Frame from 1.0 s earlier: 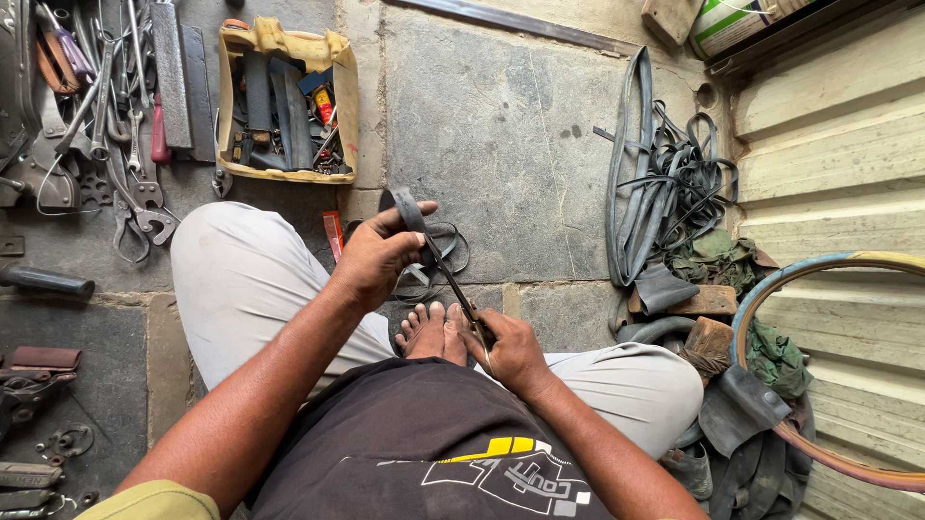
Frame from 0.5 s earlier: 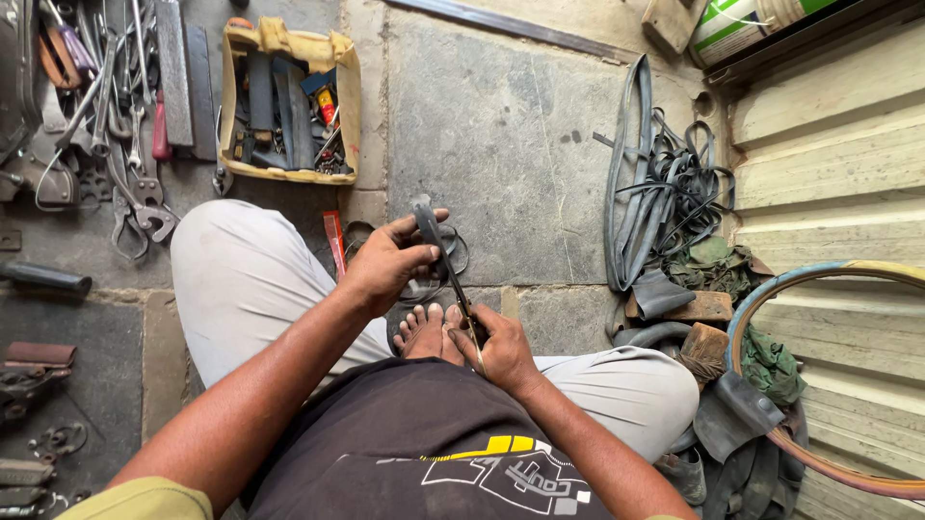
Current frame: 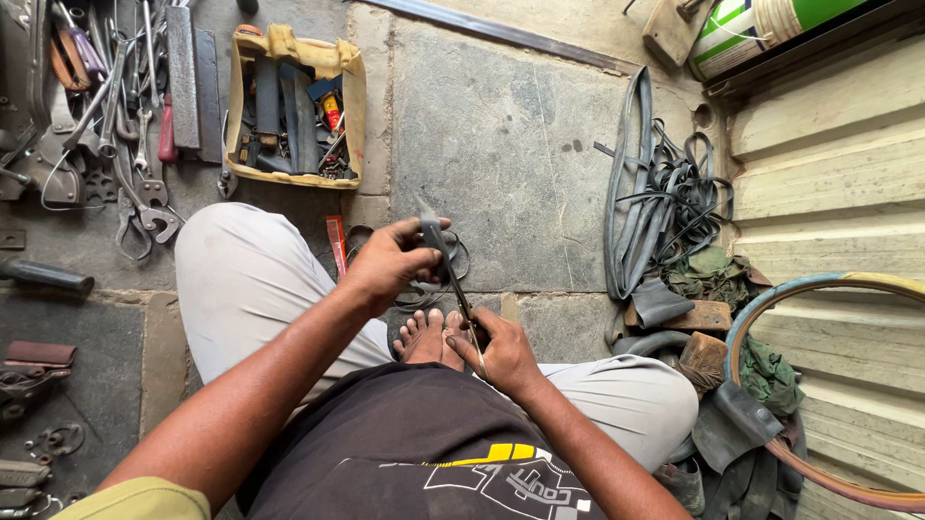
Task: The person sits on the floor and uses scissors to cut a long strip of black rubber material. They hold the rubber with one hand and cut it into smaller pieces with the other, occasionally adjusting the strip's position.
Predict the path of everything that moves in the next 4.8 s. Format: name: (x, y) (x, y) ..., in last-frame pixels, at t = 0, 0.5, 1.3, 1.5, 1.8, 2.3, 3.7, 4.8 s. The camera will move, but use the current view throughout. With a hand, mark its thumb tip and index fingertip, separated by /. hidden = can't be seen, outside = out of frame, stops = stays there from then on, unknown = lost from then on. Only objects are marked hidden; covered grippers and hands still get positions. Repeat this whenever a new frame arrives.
black rubber strip: (431, 233) (429, 226) (429, 225) (426, 227) (421, 228) (425, 230) (423, 230) (411, 222)
left hand: (435, 257)/(444, 224) (430, 241)/(424, 240) (431, 243)/(422, 242) (431, 243)/(420, 241) (425, 241)/(423, 243) (428, 246)/(423, 246) (429, 246)/(428, 248) (421, 244)/(421, 241)

